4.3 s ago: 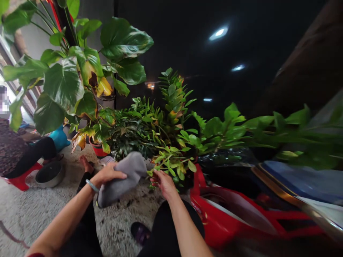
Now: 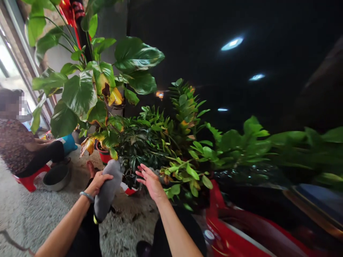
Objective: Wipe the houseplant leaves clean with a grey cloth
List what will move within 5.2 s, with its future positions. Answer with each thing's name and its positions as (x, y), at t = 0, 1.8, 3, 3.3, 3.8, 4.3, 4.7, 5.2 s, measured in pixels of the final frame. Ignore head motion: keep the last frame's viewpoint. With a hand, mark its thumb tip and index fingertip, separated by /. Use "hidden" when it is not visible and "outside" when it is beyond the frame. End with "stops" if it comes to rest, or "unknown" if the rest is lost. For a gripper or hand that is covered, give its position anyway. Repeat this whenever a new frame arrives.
grey cloth with yellow underside: (108, 189) (108, 189) (112, 192) (112, 147) (114, 163) (129, 186) (140, 165) (131, 149)
left hand: (113, 175)/(112, 175) (115, 178)/(112, 177) (118, 178)/(117, 177) (109, 144)/(109, 142) (111, 159)/(110, 156) (137, 185)/(136, 183) (144, 164)/(142, 162) (131, 149)/(131, 148)
right hand: (142, 171)/(141, 166) (138, 186)/(136, 178) (140, 186)/(137, 178) (139, 185)/(137, 178) (139, 186)/(136, 178) (136, 193)/(135, 189) (139, 190)/(135, 184) (137, 186)/(135, 178)

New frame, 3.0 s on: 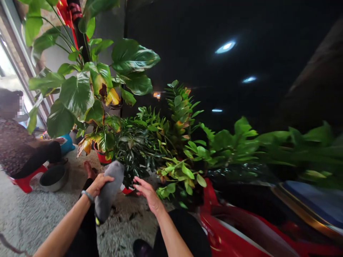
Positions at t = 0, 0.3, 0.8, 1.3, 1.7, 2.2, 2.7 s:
grey cloth with yellow underside: (109, 191) (109, 146) (111, 162) (126, 185) (137, 164) (128, 149) (115, 166)
left hand: (115, 177)/(114, 176) (107, 143)/(107, 141) (108, 158)/(107, 155) (133, 183)/(133, 181) (141, 163)/(139, 161) (128, 148)/(128, 147) (117, 162)/(117, 162)
right hand: (136, 184)/(134, 177) (136, 183)/(134, 177) (136, 184)/(133, 177) (133, 192)/(131, 187) (135, 188)/(132, 183) (134, 185)/(132, 177) (135, 184)/(134, 178)

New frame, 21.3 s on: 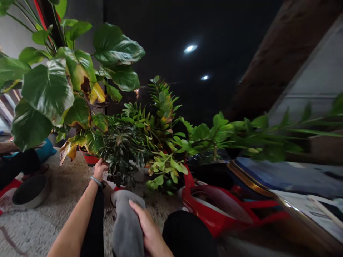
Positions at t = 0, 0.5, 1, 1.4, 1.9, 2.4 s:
grey cloth with yellow underside: (128, 226) (133, 204) (205, 187) (151, 233) (136, 227) (126, 203)
right hand: (131, 199)/(129, 203) (138, 180)/(136, 183) (204, 176)/(204, 179) (157, 205)/(154, 203) (143, 196)/(142, 198) (129, 189)/(128, 192)

